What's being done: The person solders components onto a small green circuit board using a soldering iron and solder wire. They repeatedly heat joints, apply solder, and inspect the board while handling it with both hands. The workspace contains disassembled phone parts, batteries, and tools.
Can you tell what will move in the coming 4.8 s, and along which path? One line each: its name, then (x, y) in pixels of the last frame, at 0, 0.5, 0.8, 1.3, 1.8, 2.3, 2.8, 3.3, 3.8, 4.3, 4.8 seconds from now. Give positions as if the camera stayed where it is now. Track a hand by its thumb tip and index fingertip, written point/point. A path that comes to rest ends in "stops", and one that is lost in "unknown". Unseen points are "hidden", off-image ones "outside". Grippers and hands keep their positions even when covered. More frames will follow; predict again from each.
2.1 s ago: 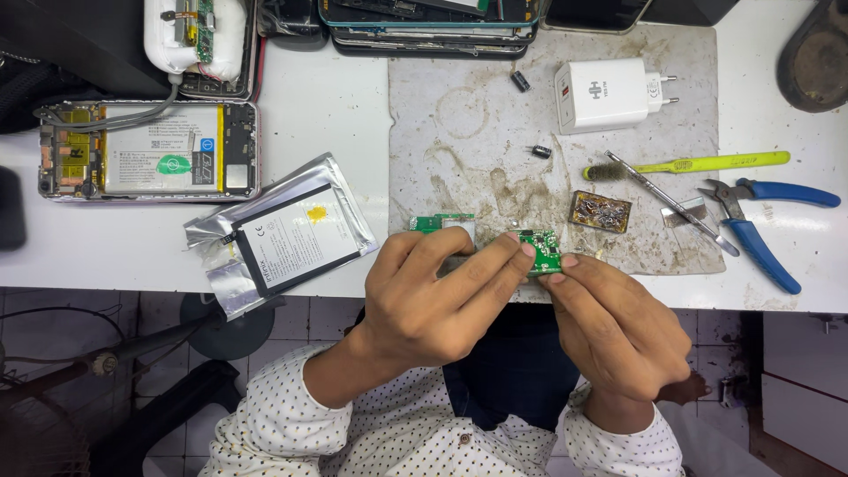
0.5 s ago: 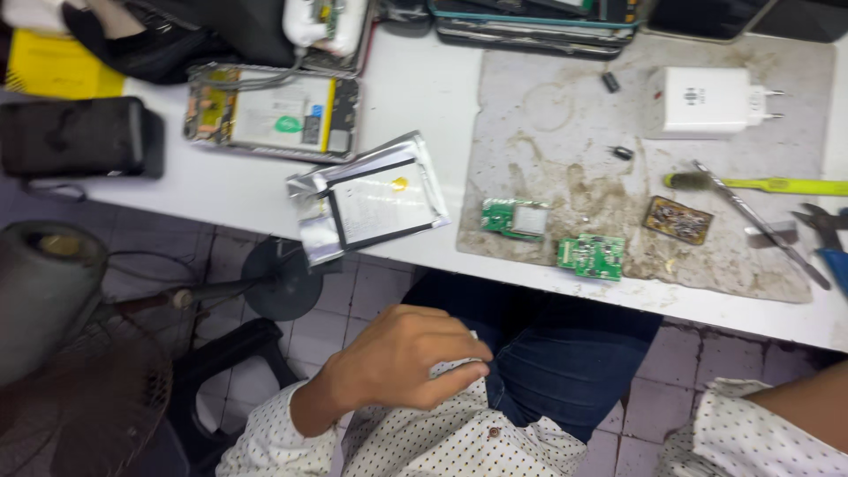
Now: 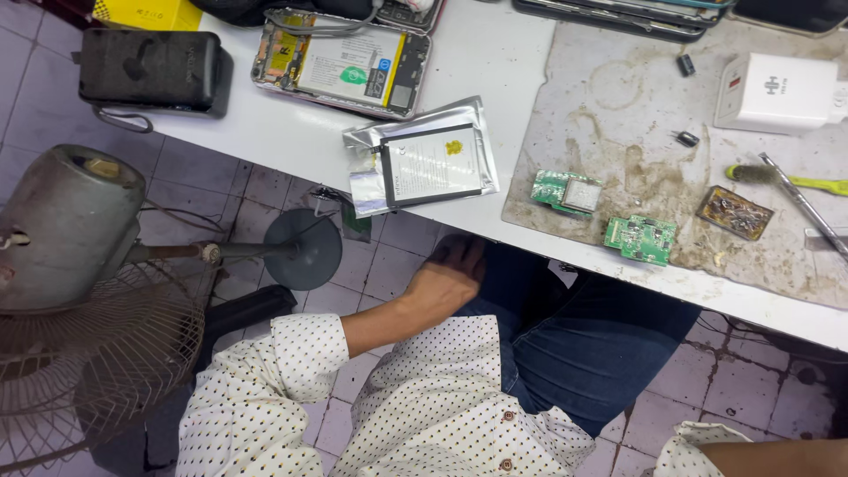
green circuit board with yellow transformer: (640, 240) (640, 240) (640, 240) (640, 240) (640, 240) (640, 240) (640, 240) (640, 240) (688, 254) stops
blue and yellow soldering iron: hidden outside (755, 356) (799, 447) (834, 419) (815, 390) (810, 384) outside (838, 405) (821, 380) (828, 381)
thin solder wire: hidden hidden (553, 299) (562, 326) (650, 302) (655, 278) (654, 277) (642, 332) hidden hidden hidden
left hand: (461, 280)/(469, 262) (477, 286)/(481, 279) (621, 386)/(615, 375) (670, 419)/(630, 389) (638, 312)/(627, 299) (643, 286)/(630, 272) (646, 285)/(631, 273) (639, 293)/(608, 285) (664, 255)/(685, 238) (672, 256)/(679, 244) (671, 266)/(677, 246)

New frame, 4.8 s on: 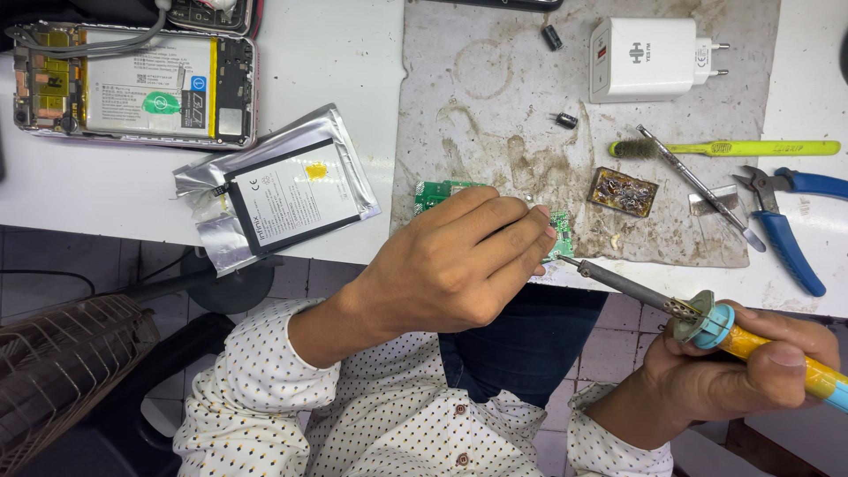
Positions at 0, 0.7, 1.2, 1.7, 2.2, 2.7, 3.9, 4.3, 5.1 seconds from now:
blue and yellow soldering iron: (705, 322) (714, 325) (705, 322) (721, 327) (719, 325) (714, 259) (650, 224) stops
right hand: (805, 355)/(746, 337) (811, 358)/(756, 340) (805, 359)/(745, 339) (818, 373)/(755, 339) (812, 375)/(750, 339) (655, 314)/(684, 301) (563, 259)/(624, 269) stops

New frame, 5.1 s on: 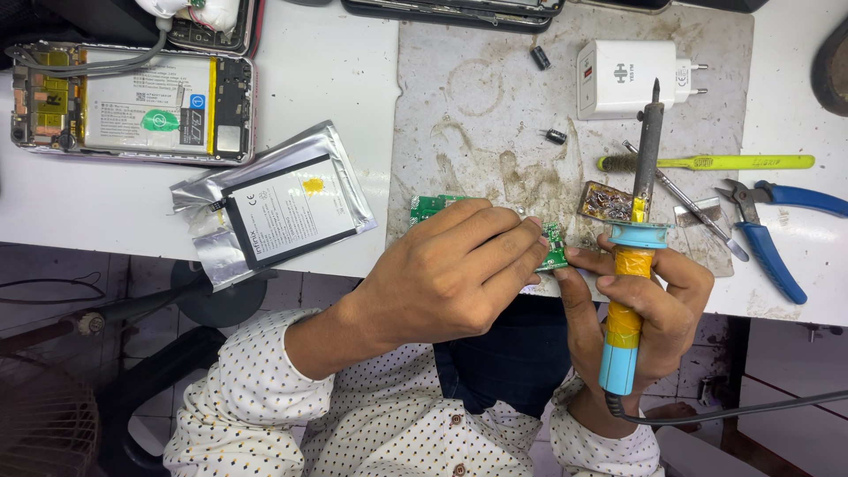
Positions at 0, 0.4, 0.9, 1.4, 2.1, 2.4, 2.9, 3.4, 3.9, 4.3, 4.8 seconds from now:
green circuit board with yellow transformer: (551, 246) (544, 253) (547, 277) (546, 278) (514, 215) (524, 250) stops
blue and yellow soldering iron: (639, 235) (652, 210) (687, 220) (683, 216) (743, 285) (777, 318) (743, 338) (685, 350) (671, 337) (661, 332) (662, 333)
thin solder wire: hidden hidden hidden hidden hidden hidden (428, 327) (521, 315) (539, 311) stops
left hand: (529, 270)/(537, 243) (535, 256)/(533, 238) (538, 273)/(539, 257) (545, 271)/(542, 255) (524, 261)/(546, 242) (436, 348)/(457, 320) (452, 378)/(477, 360) (535, 323)/(515, 332) (550, 322)/(537, 337) (550, 316)/(535, 334) (548, 314)/(537, 331)
right hand: (557, 268)/(610, 275) (567, 252)/(632, 260) (592, 267)/(688, 284) (590, 261)/(685, 279) (662, 327)/(724, 334) (743, 379)/(762, 363) (747, 399)/(777, 375) (732, 364)/(746, 359) (718, 351)/(726, 346) (706, 347)/(719, 338) (709, 350)/(723, 341)

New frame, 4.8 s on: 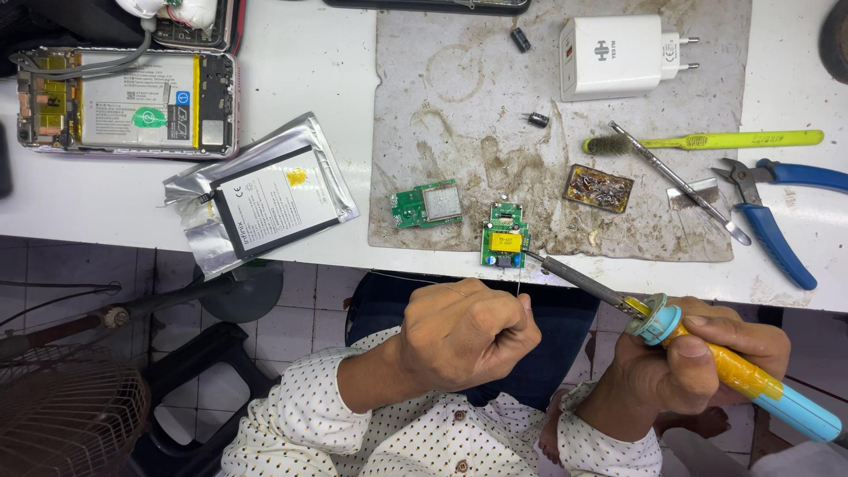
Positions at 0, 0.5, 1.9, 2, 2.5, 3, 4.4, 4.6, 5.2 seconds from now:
green circuit board with yellow transformer: (505, 236) (505, 236) (488, 246) (476, 249) (468, 248) stops
blue and yellow soldering iron: (656, 321) (693, 337) (715, 335) (716, 340) (711, 346) (686, 322) (652, 391) (640, 382) (624, 378)
thin solder wire: (518, 290) (427, 312) hidden hidden hidden hidden (459, 295) stops
left hand: (527, 298)/(511, 314) (496, 343)/(512, 308) (458, 267)/(497, 235) (464, 287)/(485, 251) (378, 312)/(377, 312) (372, 310)/(379, 309) (456, 310)/(439, 306) stops
right hand: (703, 336)/(720, 327) (744, 350)/(753, 347) (766, 360)/(755, 354) (770, 360)/(754, 357) (770, 368)/(749, 359) (676, 386)/(713, 349) (697, 429)/(681, 392) (697, 423)/(683, 386) (675, 415)/(671, 386)

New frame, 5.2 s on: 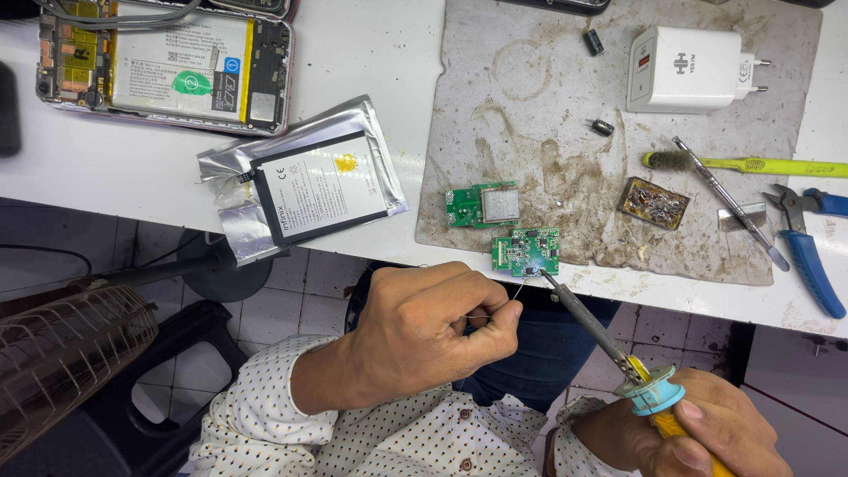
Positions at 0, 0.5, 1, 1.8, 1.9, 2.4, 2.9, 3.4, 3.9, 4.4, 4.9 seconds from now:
green circuit board with yellow transformer: (526, 252) (526, 252) (526, 252) (534, 266) (536, 264) (519, 250) (519, 250) (537, 252) (529, 265) (460, 251) (466, 219)
blue and yellow soldering iron: (652, 391) (652, 393) (693, 412) (696, 411) (790, 390) outside hidden hidden hidden hidden hidden
green circuit board with silver shield: (482, 205) (482, 205) (482, 205) (482, 205) (482, 205) (482, 205) (482, 205) (482, 205) (482, 205) (490, 190) (501, 135)
left hand: (515, 311)/(496, 308) (515, 320)/(493, 317) (527, 310)/(518, 223) (520, 291)/(534, 233) (523, 291)/(536, 231) (502, 407)/(542, 309) (472, 363)/(482, 308) (534, 320)/(550, 225) (538, 325)/(548, 230) (463, 326)/(479, 214) (465, 276)/(464, 187)
right hand: (705, 431)/(699, 402) (693, 417)/(695, 398) (719, 438)/(714, 414) (756, 461)/(730, 425) (834, 456)/(790, 418) outside outside outside outside (518, 236)/(528, 179) (510, 163)/(542, 75)

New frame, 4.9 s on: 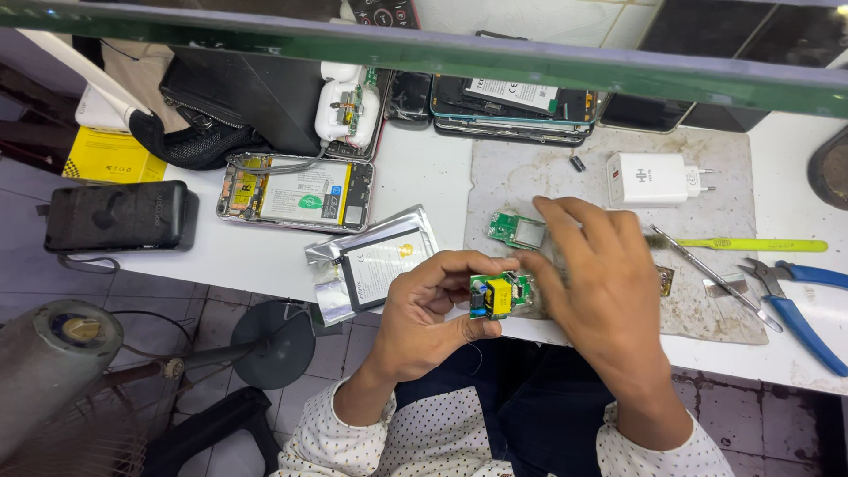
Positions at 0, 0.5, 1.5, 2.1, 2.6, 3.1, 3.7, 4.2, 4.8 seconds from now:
green circuit board with yellow transformer: (500, 295) (512, 306) (522, 308) (525, 300) stops
blue and yellow soldering iron: hidden hidden hidden hidden hidden hidden hidden (676, 440) (634, 418)
thin solder wire: hidden hidden hidden hidden (495, 367) (589, 383) (523, 368) (536, 357) (532, 350)
left hand: (502, 330)/(497, 269) (507, 337)/(511, 276) (520, 342)/(517, 278) (528, 417)/(508, 386) (508, 415)/(526, 393) (559, 421)/(554, 386) (516, 375)/(501, 373) (538, 369)/(528, 368) (534, 360)/(528, 356)
right hand: (526, 254)/(538, 203) (518, 326)/(538, 274) (532, 321)/(544, 279) (634, 339)/(646, 316) (513, 420)/(521, 375) (578, 422)/(568, 403) (717, 405)/(718, 399) (712, 413)/(697, 407) (684, 412)/(675, 424)

